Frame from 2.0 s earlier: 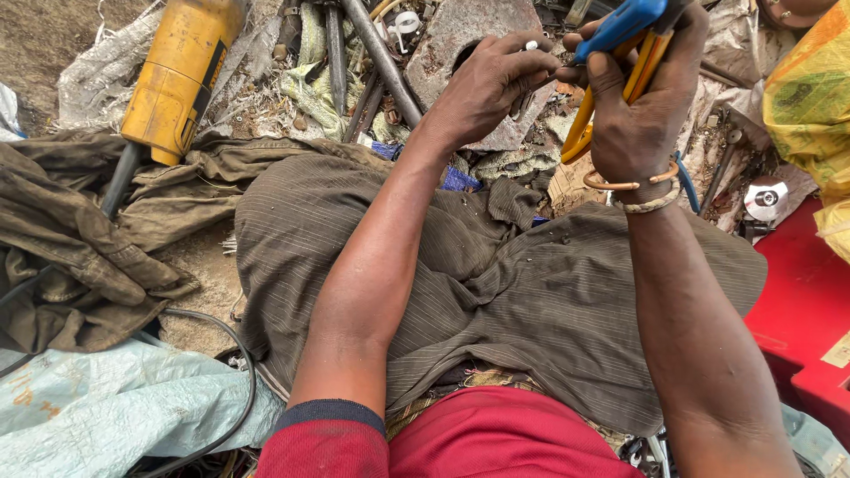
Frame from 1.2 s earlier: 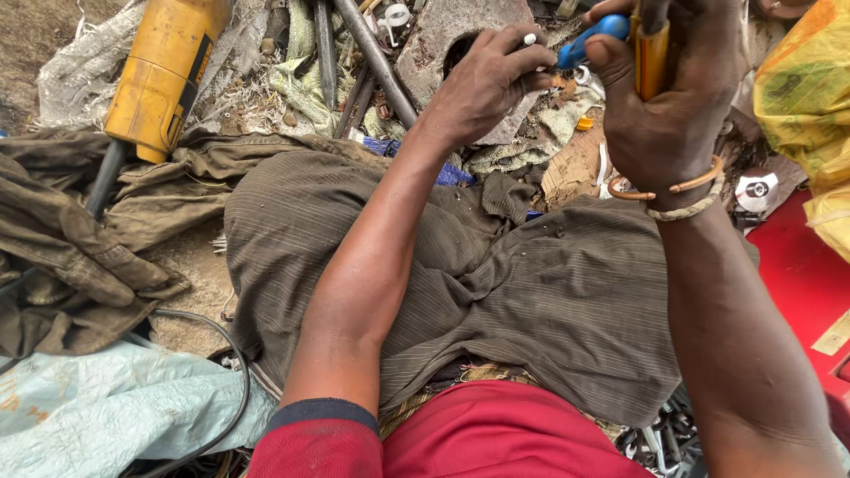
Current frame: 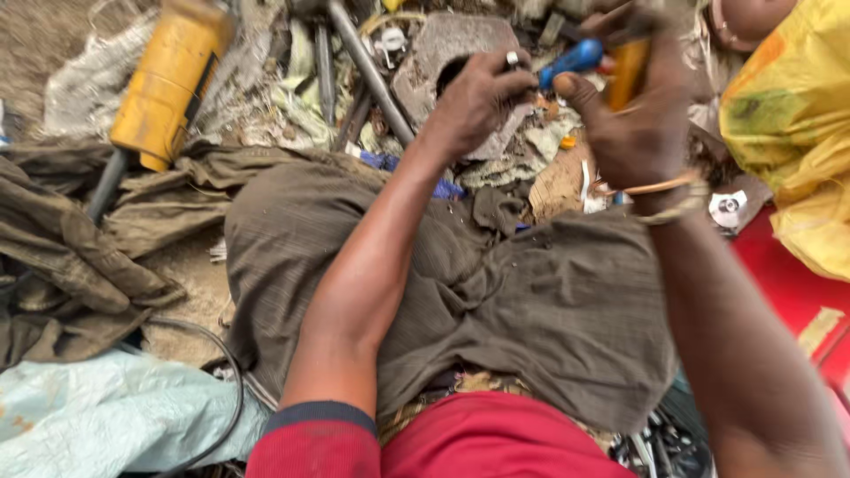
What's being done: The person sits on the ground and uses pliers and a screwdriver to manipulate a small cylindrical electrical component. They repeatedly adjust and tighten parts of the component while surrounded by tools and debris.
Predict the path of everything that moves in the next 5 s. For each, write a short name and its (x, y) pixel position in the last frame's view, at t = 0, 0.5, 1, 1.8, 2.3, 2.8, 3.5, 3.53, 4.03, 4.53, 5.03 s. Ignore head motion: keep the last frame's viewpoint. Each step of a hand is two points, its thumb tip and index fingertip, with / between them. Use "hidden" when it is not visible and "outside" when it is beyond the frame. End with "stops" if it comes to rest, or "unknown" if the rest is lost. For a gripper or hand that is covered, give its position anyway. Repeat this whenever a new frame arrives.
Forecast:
blue-handled screwdriver: (563, 65) (593, 72) (572, 65) (566, 70) (560, 59) (558, 59) (549, 55) (544, 53) (582, 60) (572, 51) (566, 55)
yellow-handled pliers: (627, 69) (664, 91) (636, 80) (627, 89) (619, 67) (717, 59) (595, 70) (596, 70) (632, 58) (640, 60) (613, 83)
small cylindrical motor rotor: (510, 74) (509, 94) (508, 97) (509, 103) (512, 70) (515, 72) (513, 81) (514, 79) (516, 84) (510, 93) (509, 93)
left hand: (536, 97)/(537, 82) (528, 78)/(534, 52) (531, 83)/(542, 49) (535, 84)/(543, 51) (541, 91)/(539, 79) (532, 89)/(546, 75) (539, 101)/(535, 92) (539, 101)/(535, 91) (525, 83)/(553, 70) (528, 88)/(536, 77) (531, 90)/(531, 76)
right hand: (575, 73)/(627, 14) (604, 78)/(647, 48) (575, 68)/(617, 40) (574, 73)/(612, 49) (579, 78)/(603, 52) (669, 67)/(678, 37) (551, 61)/(590, 17) (548, 60)/(588, 18) (586, 56)/outside (592, 68)/(649, 12) (575, 71)/(623, 37)

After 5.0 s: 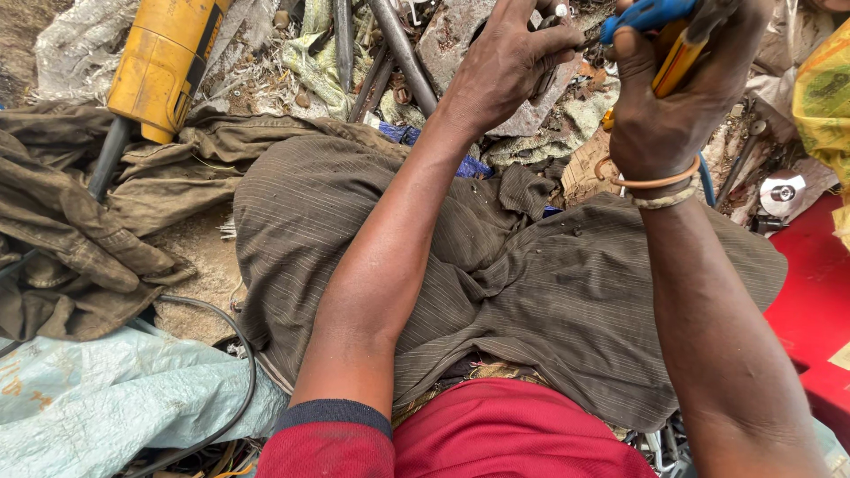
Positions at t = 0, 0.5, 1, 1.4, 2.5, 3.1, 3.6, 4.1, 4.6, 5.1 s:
blue-handled screwdriver: (624, 23) (620, 25) (606, 21) (610, 27) (621, 19) (605, 15) (600, 16) (608, 23) (620, 21) (613, 24)
yellow-handled pliers: (677, 60) (823, 64) (741, 47) (687, 36) (712, 34) (757, 4) (714, 13) (681, 19) (704, 34) (689, 46)
small cylindrical motor rotor: (549, 61) (550, 41) (547, 40) (548, 38) (548, 58) (553, 48) (554, 48) (568, 53) (552, 54) (555, 35)
left hand: (575, 59)/(577, 41) (577, 57)/(577, 49) (572, 59)/(577, 45) (573, 63)/(577, 50) (560, 39)/outside (574, 48)/(586, 30) (570, 52)/(581, 35) (568, 55)/(591, 32) (571, 50)/(582, 29) (579, 56)/(584, 41)
right hand: (632, 43)/(699, 3) (708, 37)/outside unknown

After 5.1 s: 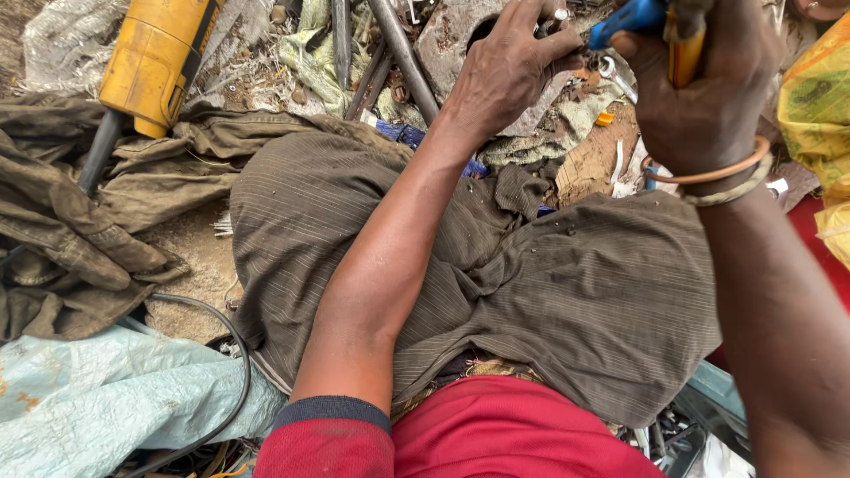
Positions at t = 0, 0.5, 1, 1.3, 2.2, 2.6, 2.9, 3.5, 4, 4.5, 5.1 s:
blue-handled screwdriver: (611, 28) (607, 24) (613, 24) (624, 26) (645, 121) (593, 150) (593, 150) (593, 150) (593, 150) (577, 139) (605, 121)
yellow-handled pliers: (684, 50) (819, 45) (698, 33) (714, 29) (708, 166) (659, 179) (591, 198) (562, 235) (533, 240) (499, 238) (499, 238)
small cylindrical motor rotor: (551, 37) (547, 35) (547, 36) (546, 64) (518, 31) (522, 76) (501, 107) (487, 97) (452, 108) (517, 71) (513, 65)
left hand: (575, 59)/(580, 44) (566, 53)/(574, 42) (569, 60)/(574, 42) (558, 39)/(580, 3) (517, 4)/outside (505, 53)/(517, 20) (474, 94)/(461, 55) (442, 108)/(436, 104) (456, 97)/(439, 86) (532, 70)/(501, 64) (538, 64)/(505, 52)
right hand: (639, 59)/(666, 22) (709, 46)/outside (621, 39)/(667, 16) (659, 25)/(695, 9) (700, 131)/(732, 129) (656, 137)/(660, 143) (562, 150)/(562, 139) (526, 185)/(526, 142) (495, 200)/(502, 187) (561, 152)/(578, 138) (630, 128)/(647, 113)

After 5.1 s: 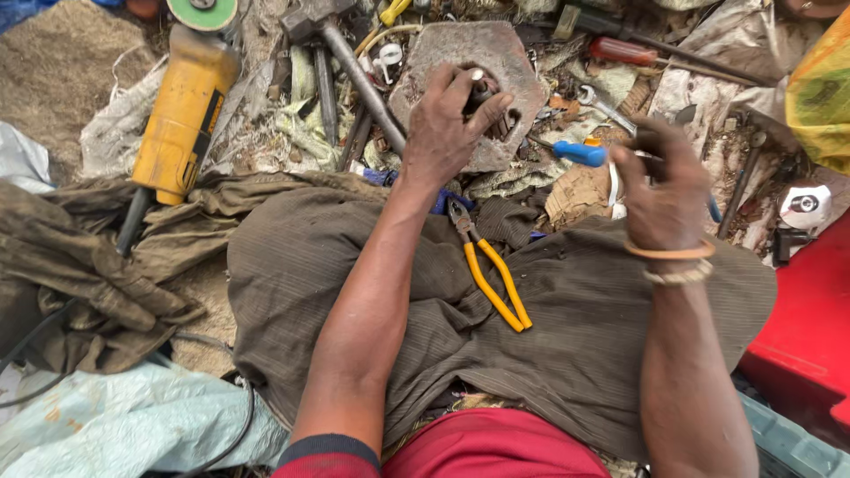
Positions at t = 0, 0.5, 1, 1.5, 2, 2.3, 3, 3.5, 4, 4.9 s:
blue-handled screwdriver: (568, 150) (487, 209) (536, 168) (571, 103) (512, 80) (497, 68) (498, 75) (513, 53) (522, 39) (530, 51)
yellow-handled pliers: (487, 266) (487, 266) (487, 266) (487, 266) (487, 266) (487, 266) (487, 266) (490, 263) (554, 247) (607, 68)
small cylindrical motor rotor: (487, 104) (493, 94) (498, 98) (505, 98) (509, 95) (510, 98) (506, 90) stops
left hand: (507, 102)/(482, 92) (501, 93)/(485, 63) (489, 86)/(489, 58) (507, 85)/(500, 60) (514, 84)/(508, 58) (514, 82)/(510, 59) (524, 86)/(529, 58) (520, 85)/(518, 70) (525, 85)/(525, 72) (531, 92)/(527, 82)
right hand: (611, 151)/(626, 135) (505, 217)/(484, 195) (541, 161)/(541, 144) (569, 96)/(640, 48) (531, 80)/(542, 31) (521, 70)/(518, 15) (529, 80)/(539, 35) (479, 250)/(496, 224) (556, 259)/(561, 227) (588, 60)/(630, 4)

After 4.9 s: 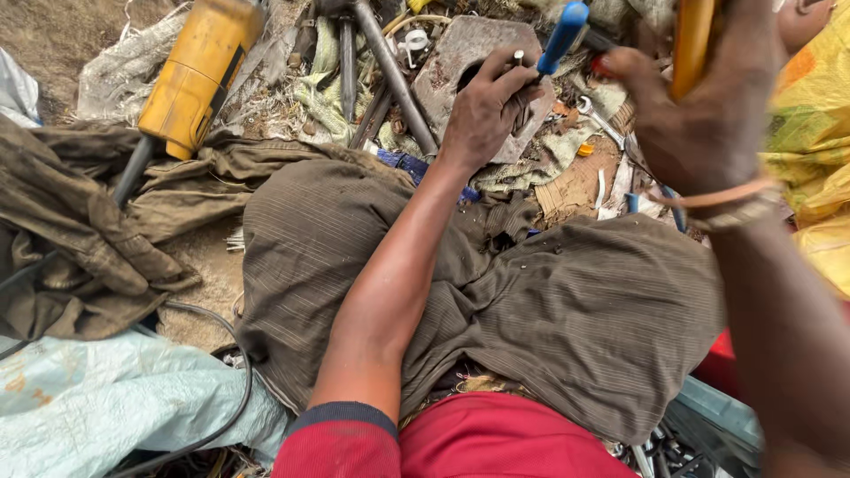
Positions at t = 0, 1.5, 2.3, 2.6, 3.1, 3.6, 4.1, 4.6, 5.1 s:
blue-handled screwdriver: (556, 49) (599, 121) (618, 150) (609, 138) (618, 115) (597, 86) (576, 68) (553, 56) (554, 54)
yellow-handled pliers: (692, 42) (695, 131) (715, 171) (706, 157) (701, 125) (671, 79) (621, 51) (569, 28) hidden
left hand: (540, 93)/(536, 85) (515, 88)/(525, 68) (507, 81)/(513, 61) (517, 86)/(518, 66) (522, 83)/(524, 61) (521, 84)/(515, 55) (527, 81)/(519, 59) (545, 90)/(541, 61) (550, 94)/(549, 86)
right hand: (623, 56)/(673, 7) (642, 124)/(686, 111) (648, 157)/(692, 154) (636, 144)/(684, 134) (646, 133)/(696, 102) (626, 102)/(671, 52) (612, 75)/(639, 33) (581, 51)/(586, 31) unknown

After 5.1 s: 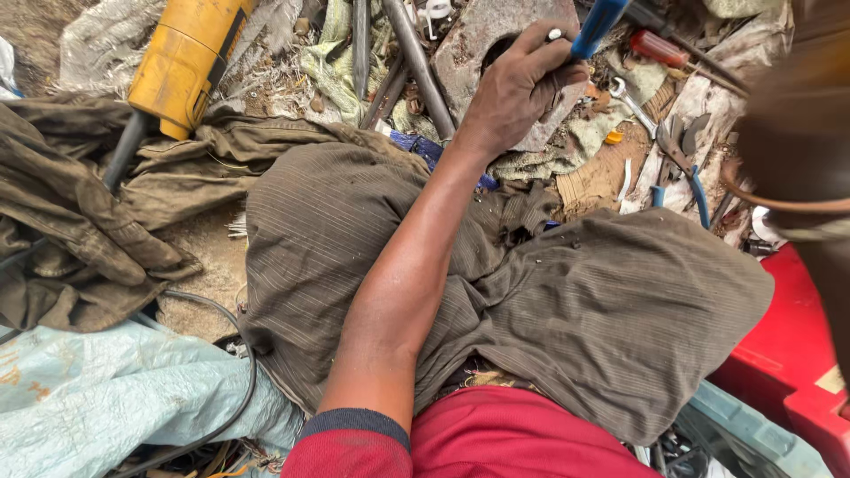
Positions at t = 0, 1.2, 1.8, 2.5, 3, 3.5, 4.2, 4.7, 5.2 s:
blue-handled screwdriver: (591, 33) (637, 64) (612, 57) (598, 37) (588, 40) (654, 35) (619, 39) (592, 38) (591, 37)
yellow-handled pliers: hidden (740, 68) (689, 62) (647, 45) (776, 27) (784, 52) (707, 45) (727, 20) hidden
left hand: (582, 78)/(581, 69) (557, 71)/(581, 76) (564, 75)/(582, 75) (590, 82)/(595, 61) (585, 79)/(585, 67) (566, 74)/(582, 49) (560, 75)/(587, 64) (585, 79)/(581, 67) (581, 82)/(576, 68)

